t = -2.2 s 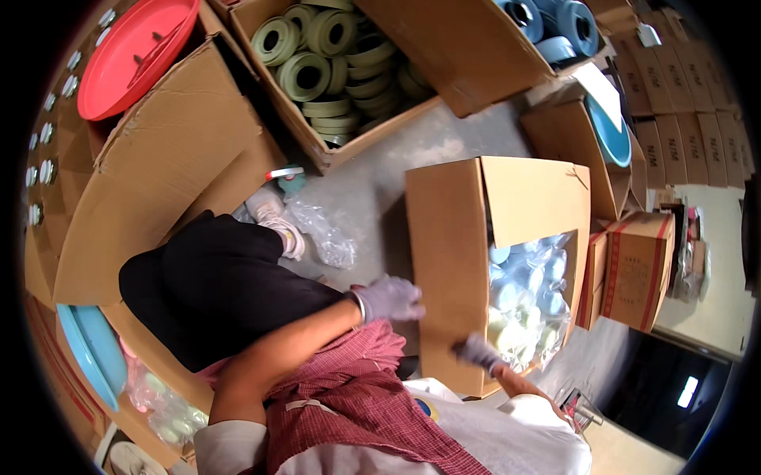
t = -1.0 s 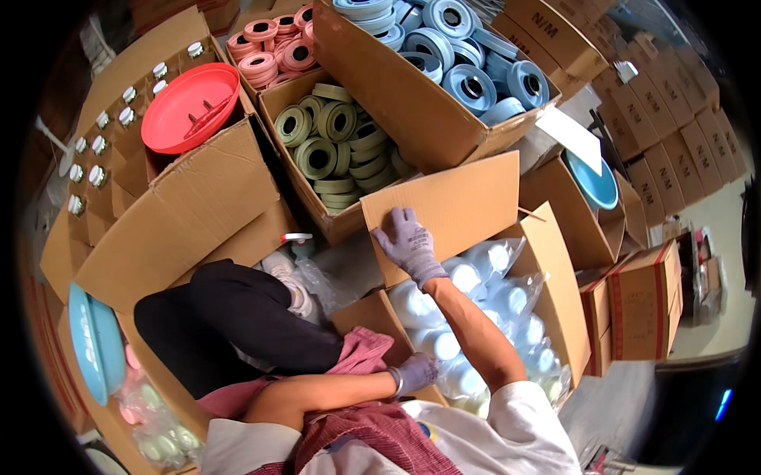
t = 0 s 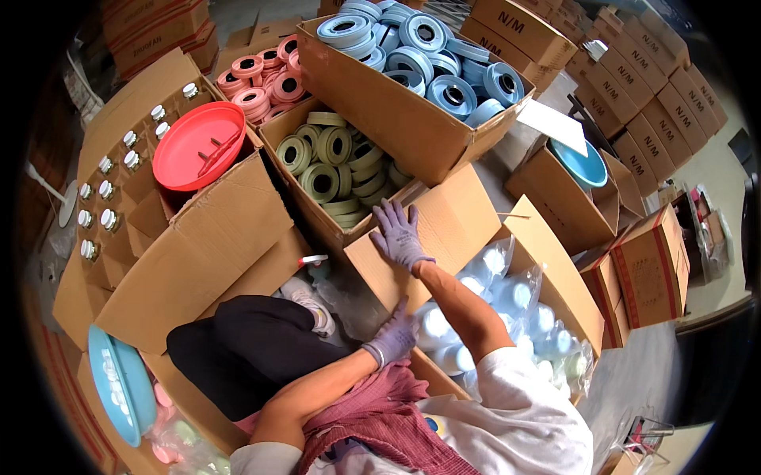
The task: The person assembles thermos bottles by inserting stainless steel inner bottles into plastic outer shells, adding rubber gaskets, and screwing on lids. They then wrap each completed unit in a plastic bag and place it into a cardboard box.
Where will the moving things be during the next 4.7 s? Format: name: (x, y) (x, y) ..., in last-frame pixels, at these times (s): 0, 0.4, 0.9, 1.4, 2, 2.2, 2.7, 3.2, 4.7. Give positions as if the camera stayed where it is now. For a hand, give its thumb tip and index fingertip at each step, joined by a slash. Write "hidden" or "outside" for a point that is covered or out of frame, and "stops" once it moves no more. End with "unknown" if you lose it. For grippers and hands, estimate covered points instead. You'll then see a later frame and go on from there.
cardboard box of blue and green shells: (487, 315) (471, 303) (474, 309) (493, 321) (441, 289) (432, 285) stops
cardboard box of blue bases: (410, 85) (403, 75) (393, 75) stops
blue thermos shell: (448, 359) (448, 359) (448, 359) (448, 359) (448, 359) (387, 312) (294, 328) (171, 372) (239, 393)
blue cup lid: (464, 360) (464, 360) (464, 360) (464, 360) (464, 360) (400, 313) (412, 306) (60, 252) (201, 150)
silver inner bottle: (109, 220) (109, 220) (109, 220) (109, 220) (109, 220) (109, 220) (109, 220) (109, 220) (197, 330)
left hand: (408, 348)/(411, 329) (414, 308)/(419, 282) (407, 316)/(404, 282) (404, 319)/(396, 311) (330, 264)/(319, 262) (325, 285)/(321, 273) (295, 283)/(303, 263) (177, 323)/(177, 321) (138, 340)/(119, 305)
right hand: (373, 235)/(378, 207) (433, 148)/(482, 134) (434, 191)/(457, 162) (418, 287)/(423, 293) (416, 235)/(414, 233) (397, 331)/(397, 306) (446, 297)/(460, 221) (204, 203)/(156, 156) (280, 359)/(256, 319)

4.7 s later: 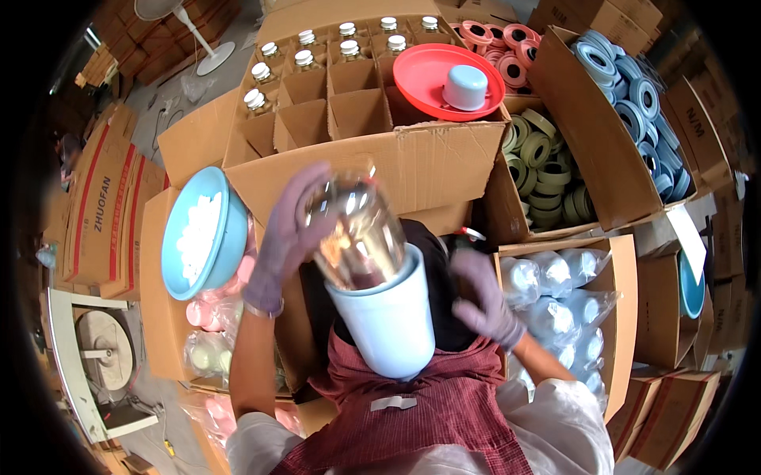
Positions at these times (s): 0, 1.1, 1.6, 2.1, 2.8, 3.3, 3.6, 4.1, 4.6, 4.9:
blue thermos shell: (386, 318) (344, 271) (368, 257) (404, 326) (409, 310) (405, 321) (415, 323) (395, 333) stops
silver inner bottle: (357, 235) (378, 254) (425, 249) (391, 291) (388, 290) (385, 290) (383, 290) (391, 291) (391, 291) hidden
blue thermos base: hidden hidden hidden hidden hidden (647, 163) (660, 123) (408, 168) (397, 182) (376, 268)
left hand: (327, 217)/(314, 169) (354, 275)/(344, 255) (350, 253)/(349, 240) (406, 291)/(379, 285) (391, 278)/(374, 276) (395, 274)/(377, 272) (407, 253)/(393, 237) (401, 209)/(391, 173) (412, 264)/(401, 194) (368, 304)/(375, 256)
right hand: (454, 310)/(456, 265) (375, 342)/(377, 227) (416, 304)/(401, 213) (545, 219)/(553, 198) (638, 187)/(638, 186) (645, 165)/(644, 178) (645, 152)/(640, 149) (433, 217)/(432, 173) (391, 176)/(370, 172) (433, 210)/(419, 212)

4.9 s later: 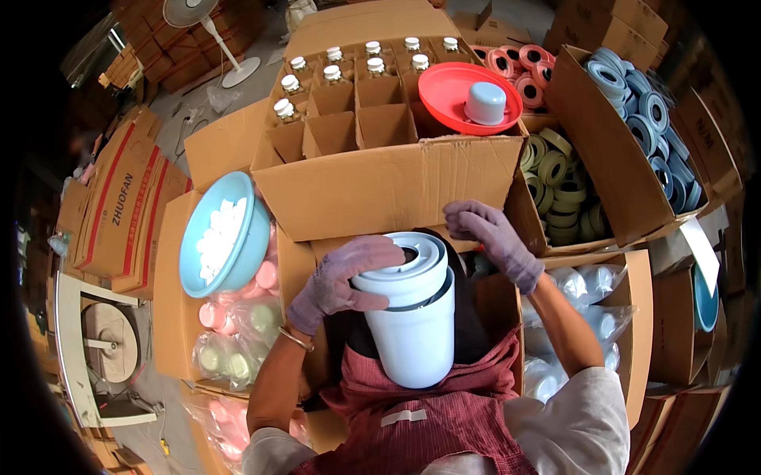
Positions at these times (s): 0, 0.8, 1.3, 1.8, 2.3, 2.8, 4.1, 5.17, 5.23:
blue thermos shell: (413, 336) (428, 360) (466, 362) (468, 343) (455, 352) (464, 318) (449, 316) (393, 100) (387, 104)
blue cup lid: (485, 102) (485, 102) (485, 102) (485, 102) (485, 102) (485, 102) (485, 102) (465, 182) (461, 185)
blue thermos base: (401, 268) (458, 342) (533, 359) (524, 324) (493, 330) (527, 313) (517, 300) (342, 32) (336, 37)
left hand: (391, 304)/(400, 257) (410, 293)/(408, 266) (441, 370)/(456, 357) (422, 317)/(429, 306) (412, 320)/(415, 306) (446, 318)/(454, 306) (389, 296)/(395, 280) (379, 155)/(403, 134) (382, 160)/(404, 141)
right hand: (457, 217)/(442, 220) (467, 388)/(457, 354) (533, 308)/(507, 311) (532, 343)/(525, 284) (531, 394)/(506, 325) (521, 277)/(505, 260) (512, 283)/(497, 254) (450, 210)/(479, 164) (482, 192)/(476, 162)

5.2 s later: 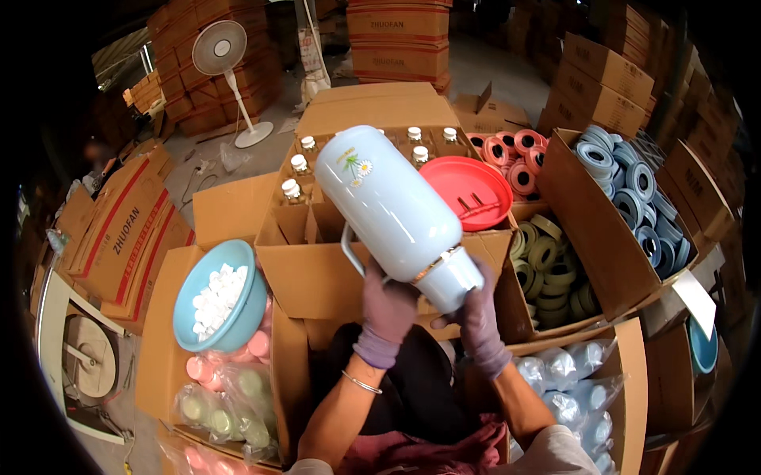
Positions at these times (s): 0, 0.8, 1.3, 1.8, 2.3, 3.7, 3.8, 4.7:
blue thermos shell: (388, 204) (365, 215) (356, 352) (346, 369) (345, 370) (413, 423) stops
blue cup lid: (451, 281) (439, 295) (380, 301) (317, 305) (258, 305) (406, 364) (409, 357) (409, 357)
blue thermos base: (347, 134) (309, 141) (399, 323) (400, 361) (414, 403) outside (426, 472) hidden
red pronged wrench: (479, 210) (479, 210) (473, 194) (439, 390) (476, 238) (490, 203) stops
clear plastic bag: hidden hidden hidden hidden hidden (477, 187) (447, 166) (389, 318)
left hand: (379, 255)/(401, 237) (381, 284)/(370, 256) (309, 347)/(311, 331) (318, 345)/(325, 336) (304, 340)/(302, 324) (455, 344)/(447, 253) (469, 302)/(443, 231) (345, 344)/(335, 324)
right hand: (469, 291)/(467, 259) (443, 293)/(440, 274) (469, 201)/(467, 195) (428, 380)/(427, 368) (465, 258)/(475, 243) (474, 117)/(456, 110) (445, 116)/(436, 114) (437, 303)/(445, 276)

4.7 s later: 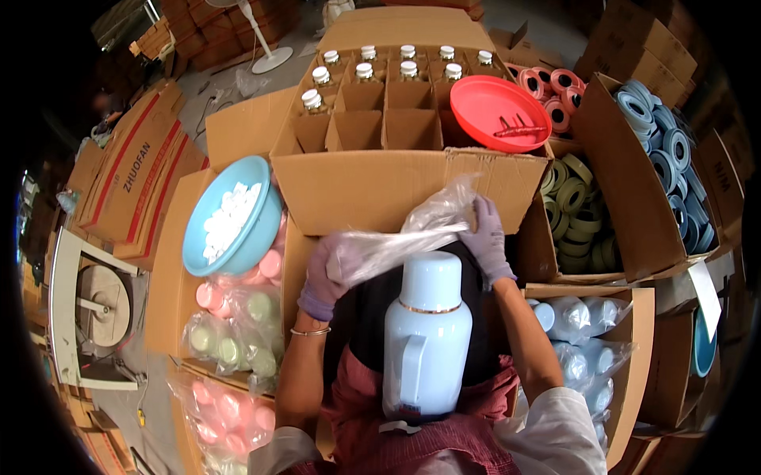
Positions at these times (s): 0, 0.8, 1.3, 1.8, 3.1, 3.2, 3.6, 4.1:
blue thermos shell: (426, 356) (416, 368) (221, 333) (248, 311) (234, 308) stops
blue cup lid: (430, 280) (420, 276) (175, 378) (239, 298) (227, 300) stops
clear plastic bag: (410, 235) (415, 355) (215, 339) (247, 309) (234, 307) stops
blue basin of white caps: (232, 217) (232, 217) (232, 217) (224, 229) (201, 452) stops
pink thermos shell: hidden (221, 304) (221, 304) (221, 304) (210, 289) (199, 281) (300, 196) (413, 330)
pink cup lid: hidden (203, 297) (203, 297) (203, 297) (197, 285) (184, 277) (289, 306) (465, 94)
left hand: (361, 261)/(351, 240) (405, 346)/(387, 327) (231, 380)/(236, 371) (270, 326)/(268, 325) (209, 293)/(191, 276) (197, 291)/(177, 266) (286, 335)/(290, 322) (475, 120)/(450, 75)
right hand: (461, 225)/(471, 197) (469, 400)/(470, 383) (278, 320)/(252, 290) (263, 242)/(258, 233) (283, 278)/(270, 258) (264, 275)/(256, 253) (344, 128)/(306, 149) (425, 270)/(434, 276)

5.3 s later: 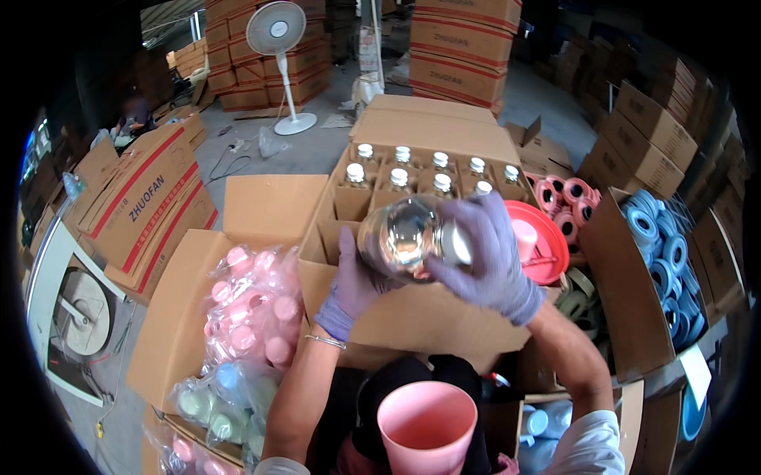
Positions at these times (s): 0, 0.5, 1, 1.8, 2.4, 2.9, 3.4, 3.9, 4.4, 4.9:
pink thermos shell: (427, 430) (427, 430) (374, 445) (430, 391) (421, 427) (448, 446) (448, 441) (448, 436) (448, 430) (442, 455)
silver inner bottle: (410, 240) (428, 372) (439, 469) (486, 386) (435, 389) (453, 424) (455, 418) (458, 413) (460, 407) (447, 427)
pink thermos base: hidden hidden hidden (556, 228) (556, 228) (556, 228) (535, 218) (556, 211) (420, 241) (432, 302)
left hand: (348, 227)/(395, 226) (408, 339)/(414, 300) (353, 452)/(345, 419) (418, 386)/(411, 359) (444, 406)/(451, 381) (437, 435)/(429, 415) (434, 369)/(437, 341) (433, 372)/(423, 356) (453, 416)/(435, 400) (366, 300)/(414, 283)
right hand: (434, 259)/(447, 206) (486, 449)/(495, 409) outside/(454, 459) (488, 419)/(507, 367) outside/(443, 457) (579, 293)/(583, 287) (538, 234)/(533, 220) (542, 225)/(560, 201) (426, 272)/(404, 233) (486, 298)/(464, 258)

